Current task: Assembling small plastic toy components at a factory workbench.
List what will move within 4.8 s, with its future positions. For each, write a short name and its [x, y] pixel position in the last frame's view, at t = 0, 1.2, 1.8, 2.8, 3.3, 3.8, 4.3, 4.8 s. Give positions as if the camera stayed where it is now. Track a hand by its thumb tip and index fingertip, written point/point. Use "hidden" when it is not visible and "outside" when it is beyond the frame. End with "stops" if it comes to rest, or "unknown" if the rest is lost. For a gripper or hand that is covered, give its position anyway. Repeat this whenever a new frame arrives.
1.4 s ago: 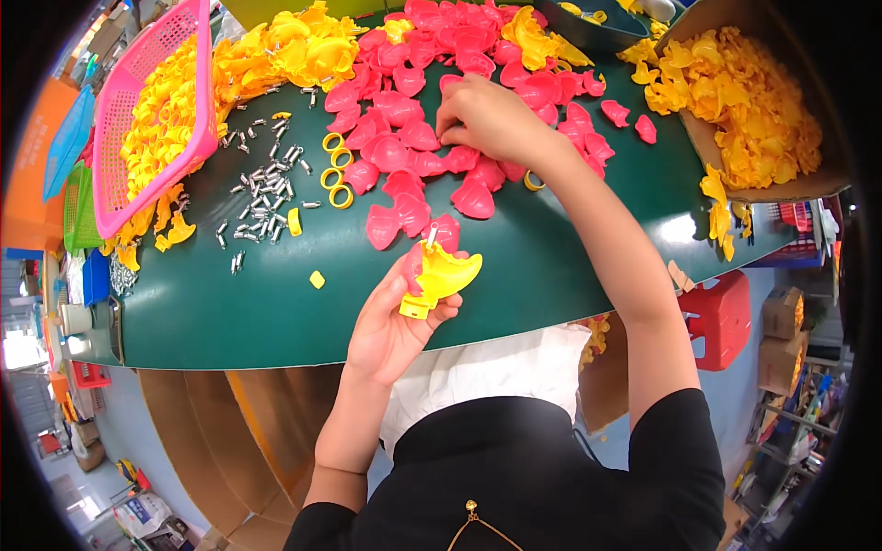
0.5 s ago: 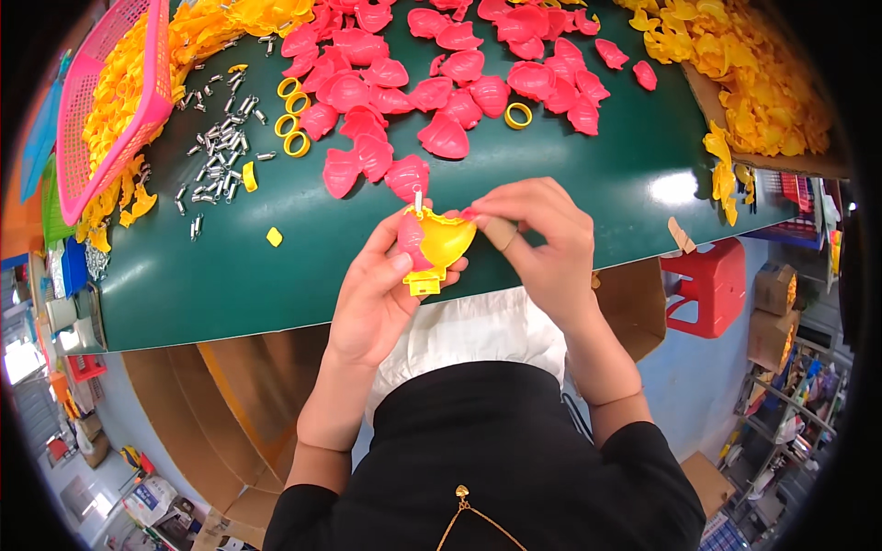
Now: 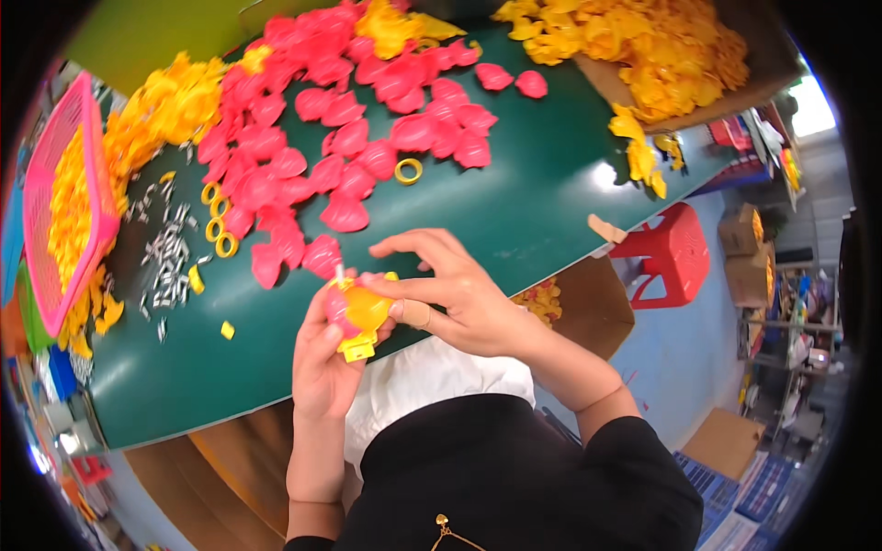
yellow toy shell with pink insert and metal pin: [358, 313] [413, 304] [407, 314] [389, 311] [403, 302] [501, 200] [452, 273] [418, 286]
small pink spine strip: [375, 285] [398, 287] [397, 302] [382, 319] [397, 297] [435, 279] [477, 260] [417, 283]
yellow toy cover half: hidden [486, 235] [423, 311] [395, 298] [416, 312] [502, 191] [446, 260] [412, 277]
yellow plastic ring: [408, 171] [408, 171] [408, 171] [408, 171] [408, 171] [439, 193] [405, 285] hidden
left hand: [334, 324]/[348, 272] [409, 339]/[390, 251] [418, 347]/[386, 254] [396, 333]/[375, 301] [403, 306]/[395, 291] [432, 207]/[431, 193] [407, 294]/[405, 251] [399, 307]/[387, 277]
right hand: [396, 304]/[376, 277] [482, 268]/[485, 211] [420, 354]/[411, 282] [414, 339]/[395, 286] [415, 333]/[407, 276] [505, 224]/[511, 165] [442, 322]/[442, 250] [422, 315]/[413, 274]

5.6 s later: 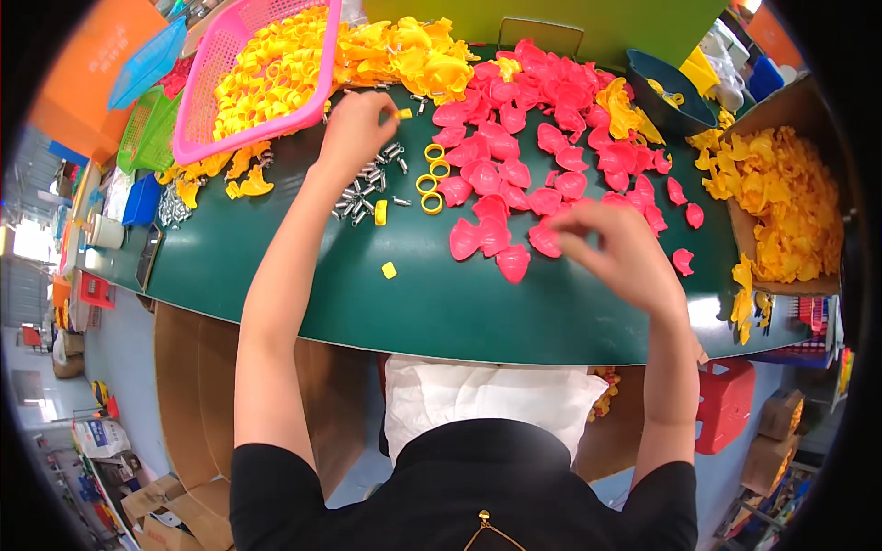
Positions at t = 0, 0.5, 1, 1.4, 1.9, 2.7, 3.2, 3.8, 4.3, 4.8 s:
yellow toy shell half: hidden hidden [409, 81] [478, 136] [549, 323] [538, 309] [516, 306] [516, 305] [517, 306] [533, 323]
pink curved plastic insert: [695, 215] [695, 215] [695, 215] [695, 225] [606, 284] [561, 304] [537, 299] [534, 299] [530, 302] [525, 307]
left hand: [397, 126]/[394, 117] [422, 100]/[430, 64] [413, 84]/[412, 67] [465, 118]/[488, 123] [557, 309]/[553, 298] [526, 346]/[542, 326] [526, 338]/[533, 324] [512, 338]/[528, 328] [512, 345]/[530, 331] [512, 342]/[523, 330]
right hand: [562, 243]/[557, 224] [706, 286]/[704, 279] [740, 283]/[743, 275] [697, 225]/[697, 217] [609, 288]/[612, 278] [567, 307]/[573, 301] [547, 299]/[550, 290] [541, 303]/[546, 299] [547, 320]/[543, 293] [581, 135]/[577, 127]

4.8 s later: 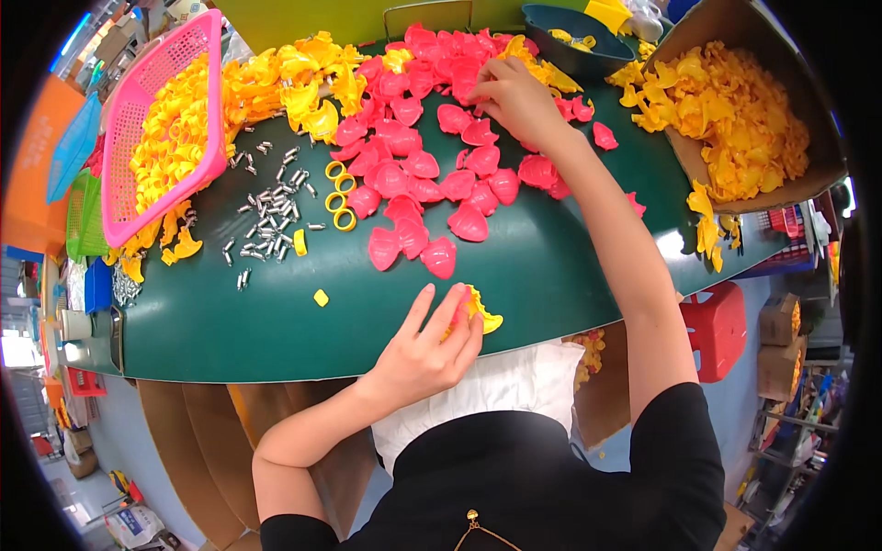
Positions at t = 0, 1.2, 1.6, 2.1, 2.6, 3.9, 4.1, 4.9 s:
yellow toy shell half: [477, 311] [466, 299] [429, 322] [431, 316] [453, 326] [456, 336] [493, 323] [529, 330]
pink curved plastic insert: [462, 299] [454, 300] [412, 313] [408, 304] [432, 305] [448, 320] [478, 302] [510, 314]
small pink spine strip: hidden [475, 291] [461, 299] [444, 309] [467, 316] [509, 318] [516, 319] [546, 317]
small metal pin: hidden hidden [311, 188] [439, 291] [452, 293] [492, 324] [502, 317] [534, 292]
left hand: [461, 337]/[468, 321] [452, 324]/[465, 308] [417, 348]/[422, 333] [422, 340]/[424, 329] [431, 343]/[444, 332] [476, 331]/[459, 303] [482, 327]/[494, 293] [493, 289]/[544, 298]
right hand: [483, 103]/[477, 96] [496, 303]/[488, 287] [325, 184]/[330, 177] [446, 288]/[444, 281] [459, 296]/[439, 293] [495, 331]/[486, 311] [515, 307]/[504, 291] [616, 96]/[611, 90]

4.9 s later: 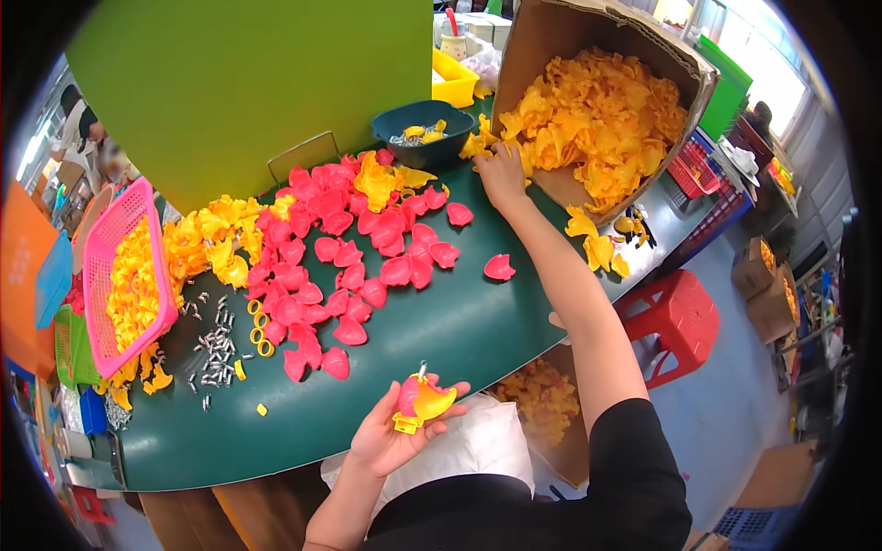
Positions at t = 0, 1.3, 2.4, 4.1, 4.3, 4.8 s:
yellow toy shell half: [427, 404] [397, 370] [403, 380] [611, 319] [527, 310] [341, 373]
pink curved plastic insert: [409, 395] [406, 391] [417, 375] hidden hidden hidden
small pink spine strip: [440, 390] [395, 359] hidden hidden hidden hidden
small metal pin: [422, 372] [386, 381] hidden hidden hidden hidden
yellow toy cover half: [493, 149] [420, 365] [403, 366] [613, 311] [525, 301] [335, 357]
yellow plastic ring: [256, 335] [256, 335] [256, 335] [256, 335] [256, 335] [283, 379]
left hand: [386, 378]/[433, 374] [407, 400]/[385, 333] [406, 397]/[381, 348] [332, 390]/[325, 382] [256, 366]/[254, 357] [279, 385]/[283, 384]
right hand: [483, 167]/[479, 162] [415, 390]/[413, 340] [409, 408]/[399, 361] [598, 332]/[614, 289] [513, 332]/[527, 279] [330, 410]/[332, 333]

